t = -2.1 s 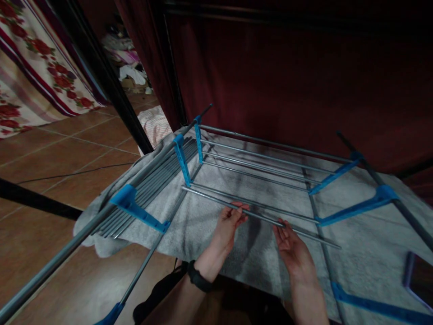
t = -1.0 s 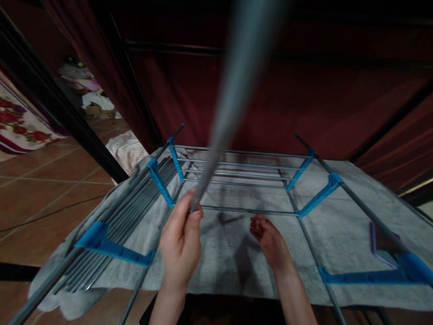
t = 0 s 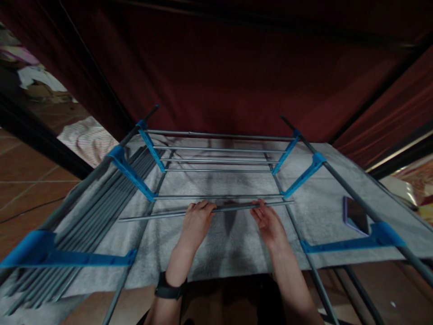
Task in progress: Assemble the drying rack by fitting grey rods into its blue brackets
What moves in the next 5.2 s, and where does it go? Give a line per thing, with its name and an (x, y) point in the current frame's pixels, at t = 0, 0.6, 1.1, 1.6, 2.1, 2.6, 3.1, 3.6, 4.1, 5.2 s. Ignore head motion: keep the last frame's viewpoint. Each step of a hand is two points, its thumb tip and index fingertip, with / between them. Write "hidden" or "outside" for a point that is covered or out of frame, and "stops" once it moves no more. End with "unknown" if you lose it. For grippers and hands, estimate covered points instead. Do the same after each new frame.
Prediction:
grey metal rod: (213, 210) (214, 214) (224, 218) (233, 223) (232, 217) (244, 215) (242, 216) (243, 219) (232, 215) (214, 214)
left hand: (213, 213)/(217, 211) (204, 217)/(206, 217) (199, 222)/(206, 221) (211, 228)/(214, 224) (218, 224)/(223, 221) (219, 223)/(227, 214) (220, 223)/(227, 214) (223, 227)/(230, 220) (211, 223)/(221, 215) (215, 216)/(215, 215)
right hand: (262, 204)/(261, 203) (273, 207)/(276, 207) (288, 213)/(293, 214) (300, 220)/(312, 219) (272, 216)/(272, 212) (273, 213)/(273, 211) (284, 216)/(285, 211) (302, 219)/(297, 213) (299, 217)/(301, 212) (289, 208)/(288, 205)

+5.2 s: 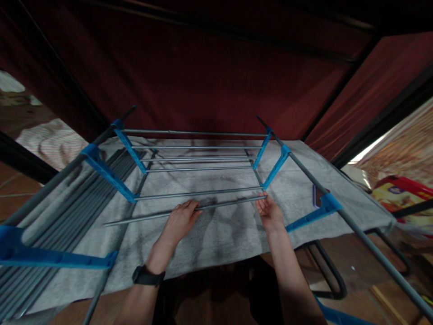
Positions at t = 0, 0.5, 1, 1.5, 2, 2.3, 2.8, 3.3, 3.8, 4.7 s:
grey metal rod: (198, 209) (198, 207) (197, 208) (199, 209) (200, 208) (201, 209) (211, 213) (226, 211) (226, 211) (216, 208)
left hand: (198, 210)/(199, 210) (199, 209)/(199, 209) (197, 210)/(200, 208) (198, 212)/(200, 210) (200, 211)/(203, 210) (203, 212)/(205, 209) (213, 218)/(215, 214) (202, 219)/(206, 216) (198, 220)/(201, 214) (200, 213)/(204, 212)
right hand: (266, 197)/(265, 195) (266, 196)/(264, 193) (264, 197)/(264, 195) (265, 198)/(264, 194) (267, 197)/(266, 194) (268, 199)/(267, 196) (261, 202)/(261, 199) (273, 203)/(274, 201) (264, 203)/(264, 199) (236, 206)/(238, 205)

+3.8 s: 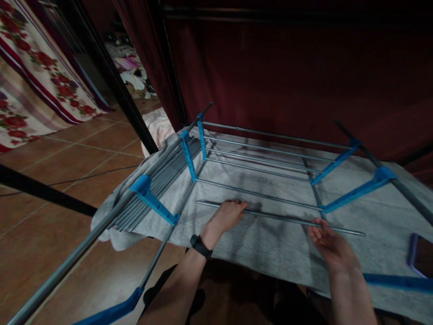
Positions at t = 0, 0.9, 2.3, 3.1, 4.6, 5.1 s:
grey metal rod: (272, 217) (264, 210) (268, 215) (272, 216) (249, 203) (250, 206)
left hand: (243, 215)/(246, 210) (248, 209)/(251, 210) (255, 219)/(264, 212) (257, 218)/(269, 212) (206, 199)/(211, 194) (207, 199)/(208, 197)
right hand: (322, 227)/(323, 222) (286, 216)/(288, 216) (289, 220)/(290, 218) (302, 223)/(305, 220) (331, 227)/(333, 224) (336, 227)/(339, 225)

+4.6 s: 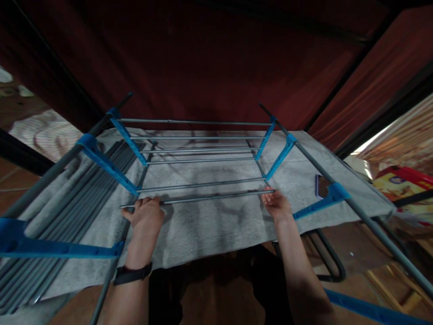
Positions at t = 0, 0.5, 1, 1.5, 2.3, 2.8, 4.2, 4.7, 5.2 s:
grey metal rod: (204, 198) (207, 200) (210, 200) (215, 196) (218, 195) (209, 188) (190, 175) (200, 172) (193, 192)
left hand: (155, 211)/(161, 203) (157, 210)/(159, 208) (149, 209)/(154, 208) (151, 202)/(145, 199) (148, 203)/(147, 198) (147, 186)/(130, 179) (198, 181)/(201, 169) (183, 186)/(185, 179) (188, 196)/(194, 190)
right hand: (272, 192)/(273, 189) (275, 190)/(277, 188) (279, 190)/(286, 190) (280, 190)/(287, 192) (280, 190)/(280, 190) (262, 189)/(264, 187) (239, 193)/(236, 198) (247, 192)/(247, 189) (253, 191)/(254, 187)

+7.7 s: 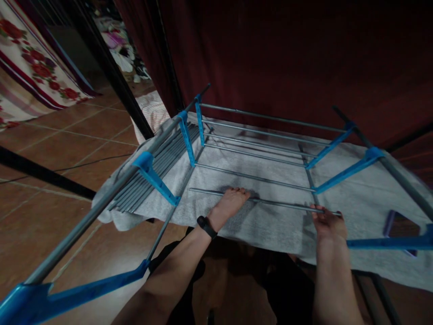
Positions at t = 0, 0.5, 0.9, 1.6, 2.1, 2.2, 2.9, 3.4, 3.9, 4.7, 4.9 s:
grey metal rod: (260, 200) (258, 202) (251, 198) (250, 196) (246, 193) (245, 193) (238, 191) (239, 190) (240, 191) (247, 193) (249, 194)
left hand: (242, 200)/(248, 199) (234, 202)/(242, 200) (224, 194)/(230, 196) (228, 193)/(231, 191) (230, 192)/(232, 191) (230, 193)/(232, 190) (226, 192)/(228, 191) (232, 191)/(232, 192) (238, 191)/(237, 190) (235, 194)/(240, 192) (233, 193)/(237, 194)

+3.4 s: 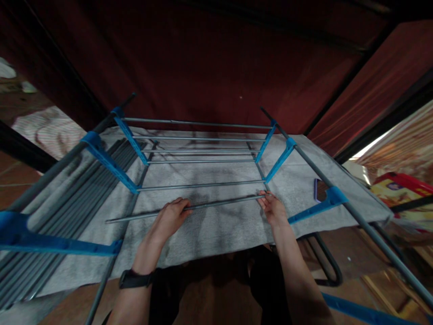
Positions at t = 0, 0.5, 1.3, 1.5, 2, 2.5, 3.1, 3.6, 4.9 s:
grey metal rod: (198, 206) (198, 206) (207, 205) (209, 205) (219, 204) (222, 204) (220, 206) (218, 206) (210, 208)
left hand: (189, 210)/(190, 210) (195, 208)/(196, 206) (193, 211)/(200, 206) (191, 211)/(196, 210) (197, 212)/(204, 209) (198, 213)/(204, 210) (202, 214)/(204, 208) (205, 213)/(204, 211) (202, 211)/(201, 208)
right hand: (264, 196)/(268, 193) (262, 195)/(267, 193) (263, 195)/(267, 195) (265, 197)/(268, 195) (255, 197)/(258, 195) (255, 197)/(258, 196) (262, 198)/(264, 196) stops

